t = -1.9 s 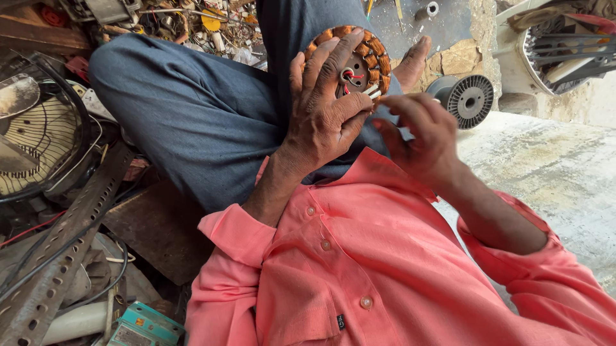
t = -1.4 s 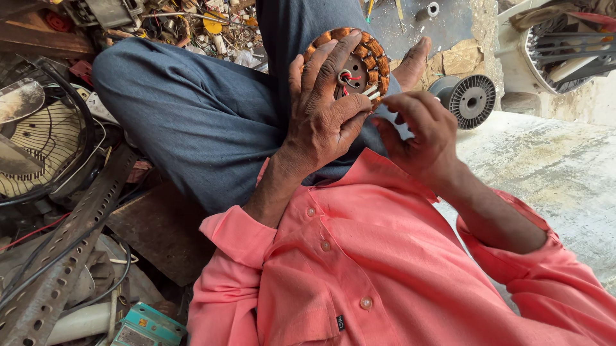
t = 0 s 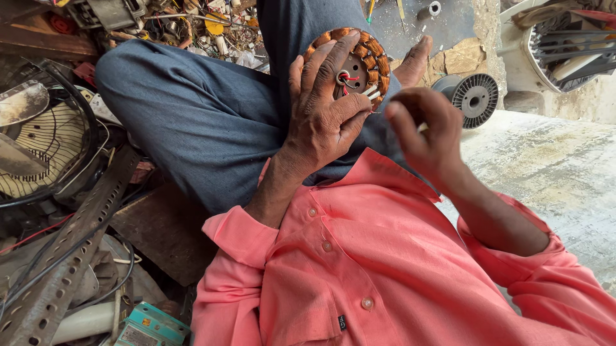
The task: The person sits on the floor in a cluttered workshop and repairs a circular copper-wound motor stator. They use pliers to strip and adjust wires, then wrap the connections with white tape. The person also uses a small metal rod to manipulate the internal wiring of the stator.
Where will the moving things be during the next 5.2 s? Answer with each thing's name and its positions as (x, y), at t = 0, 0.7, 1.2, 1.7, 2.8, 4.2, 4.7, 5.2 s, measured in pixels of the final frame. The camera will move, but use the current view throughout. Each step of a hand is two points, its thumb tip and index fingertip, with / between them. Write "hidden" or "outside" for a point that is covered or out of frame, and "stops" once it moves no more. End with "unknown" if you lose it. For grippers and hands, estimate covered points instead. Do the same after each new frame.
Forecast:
copper-wound motor stator: (347, 71) (346, 71) (347, 70) (344, 72) (382, 149) (371, 146) stops
left hand: (371, 109)/(367, 104) (372, 110)/(367, 104) (370, 111)/(366, 104) (351, 105)/(350, 98) (372, 163)/(391, 149) (378, 180)/(379, 174) (381, 179)/(381, 172) (379, 175)/(388, 165)
right hand: (392, 104)/(392, 107) (378, 119)/(381, 107) (383, 109)/(387, 115) (376, 111)/(376, 105) (425, 180)/(410, 160) (404, 192)/(400, 177) (398, 187)/(402, 173) (403, 185)/(404, 172)

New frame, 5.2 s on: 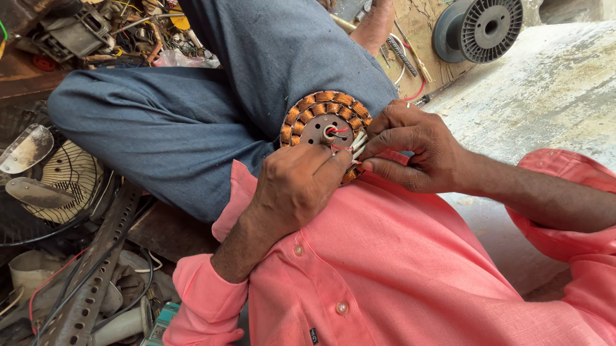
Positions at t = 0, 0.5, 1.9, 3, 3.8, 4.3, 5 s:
left hand: (338, 166)/(344, 155) (340, 171)/(348, 150) (351, 169)/(344, 171) (331, 164)/(335, 147) (328, 165)/(334, 150) (335, 171)/(338, 161) (338, 163)/(343, 150)
right hand: (368, 170)/(367, 157) (368, 167)/(370, 155) (369, 167)/(370, 152) (341, 174)/(343, 157) (379, 153)/(378, 140) (367, 164)/(368, 147) (368, 163)/(354, 144)

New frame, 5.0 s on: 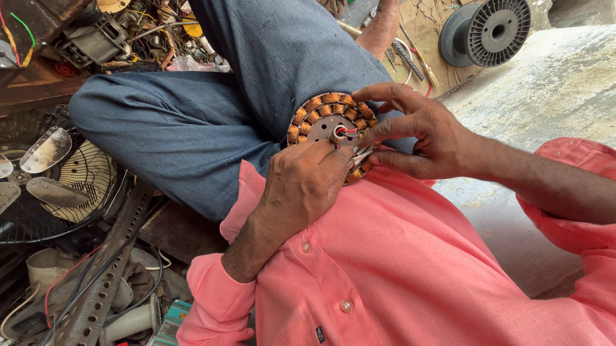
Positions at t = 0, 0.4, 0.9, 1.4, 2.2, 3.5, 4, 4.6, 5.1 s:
copper-wound motor stator: (333, 137) (335, 140) (335, 145) (336, 146) (328, 147) (199, 139) (200, 143) (206, 139) (206, 139)
left hand: (345, 162)/(350, 150) (337, 155)/(334, 140) (331, 154)/(331, 143) (343, 160)/(351, 148) (360, 145)/(349, 122) (217, 135)/(202, 120) (43, 28)/(39, 31) outside outside
right hand: (374, 163)/(360, 144) (369, 161)/(354, 146) (369, 164)/(353, 151) (370, 165)/(355, 150) (370, 160)/(352, 150) (249, 149)/(232, 142) (237, 116)/(231, 104) (245, 89)/(241, 84) (164, 23)/outside

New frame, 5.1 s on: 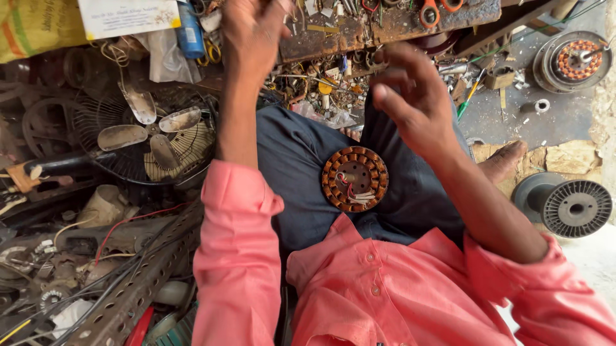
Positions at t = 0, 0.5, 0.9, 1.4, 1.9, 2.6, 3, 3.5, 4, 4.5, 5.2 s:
piece of thin white string: hidden (315, 40) hidden hidden hidden (304, 204) (307, 199) (303, 199) stops
left hand: outside (288, 39)/(288, 37) (292, 82)/(297, 77) (288, 9)/(290, 7) (351, 106)/(345, 84) (355, 230)/(353, 218) (333, 214)/(328, 216) (337, 205)/(333, 210) (341, 198)/(334, 207) (338, 194)/(335, 202) (345, 190)/(339, 200)
right hand: (376, 95)/(385, 57) (344, 47)/(344, 52) (411, 14)/(412, 25) outside (389, 93)/(395, 90) (360, 234)/(356, 225) (373, 191)/(373, 186) (391, 157)/(394, 154) stops

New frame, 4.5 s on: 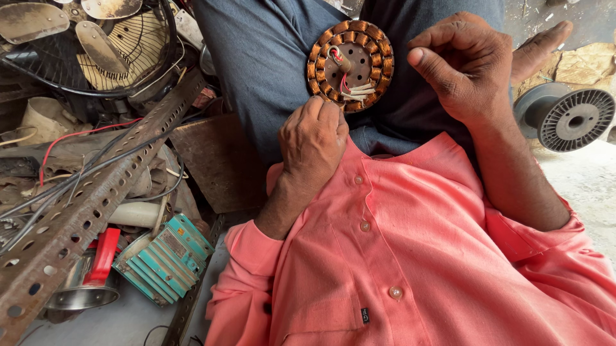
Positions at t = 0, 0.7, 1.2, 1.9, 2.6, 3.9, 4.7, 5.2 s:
piece of thin white string: (291, 115) (291, 115) (303, 112) (326, 106) stops
small metal rod: hidden hidden hidden hidden outside (325, 93) (333, 85) (334, 83)
left hand: (336, 111)/(332, 121) (345, 106)/(338, 117) (343, 103)/(340, 95) (224, 44)/outside outside (330, 91)/(326, 84) (326, 85)/(325, 78) (326, 84)/(325, 76)
right hand: (411, 54)/(418, 51) (411, 51)/(417, 47) (410, 55)/(416, 51) (432, 27)/(438, 18) (430, 0)/outside (400, 30)/(405, 11) (404, 25)/(409, 13) (406, 24)/(410, 13)

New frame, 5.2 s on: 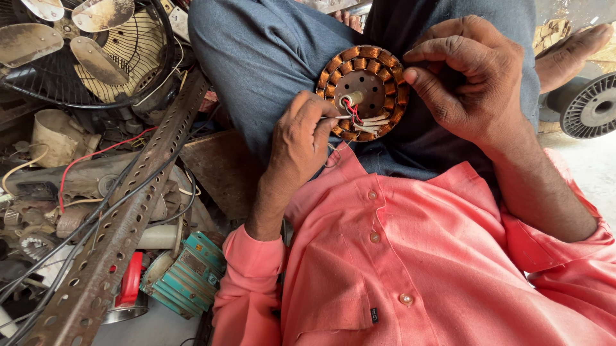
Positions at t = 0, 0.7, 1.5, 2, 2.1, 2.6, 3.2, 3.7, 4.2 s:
copper-wound motor stator: (363, 93) (363, 93) (363, 93) (363, 93) (368, 93) (369, 96) stops
left hand: (332, 117)/(330, 111) (332, 118)/(330, 113) (344, 119)/(340, 113) (339, 118)/(338, 115) (333, 119)/(331, 115) (354, 119)/(355, 109) (355, 112)/(358, 100) (355, 114)/(359, 100) (353, 113)/(349, 105)
right hand: (412, 70)/(417, 60) (415, 70)/(420, 61) (414, 70)/(419, 61) (395, 119)/(390, 93) (397, 130)/(385, 100) (391, 140)/(382, 115) (387, 136)/(377, 108) (386, 135)/(374, 111) (386, 136)/(375, 113)

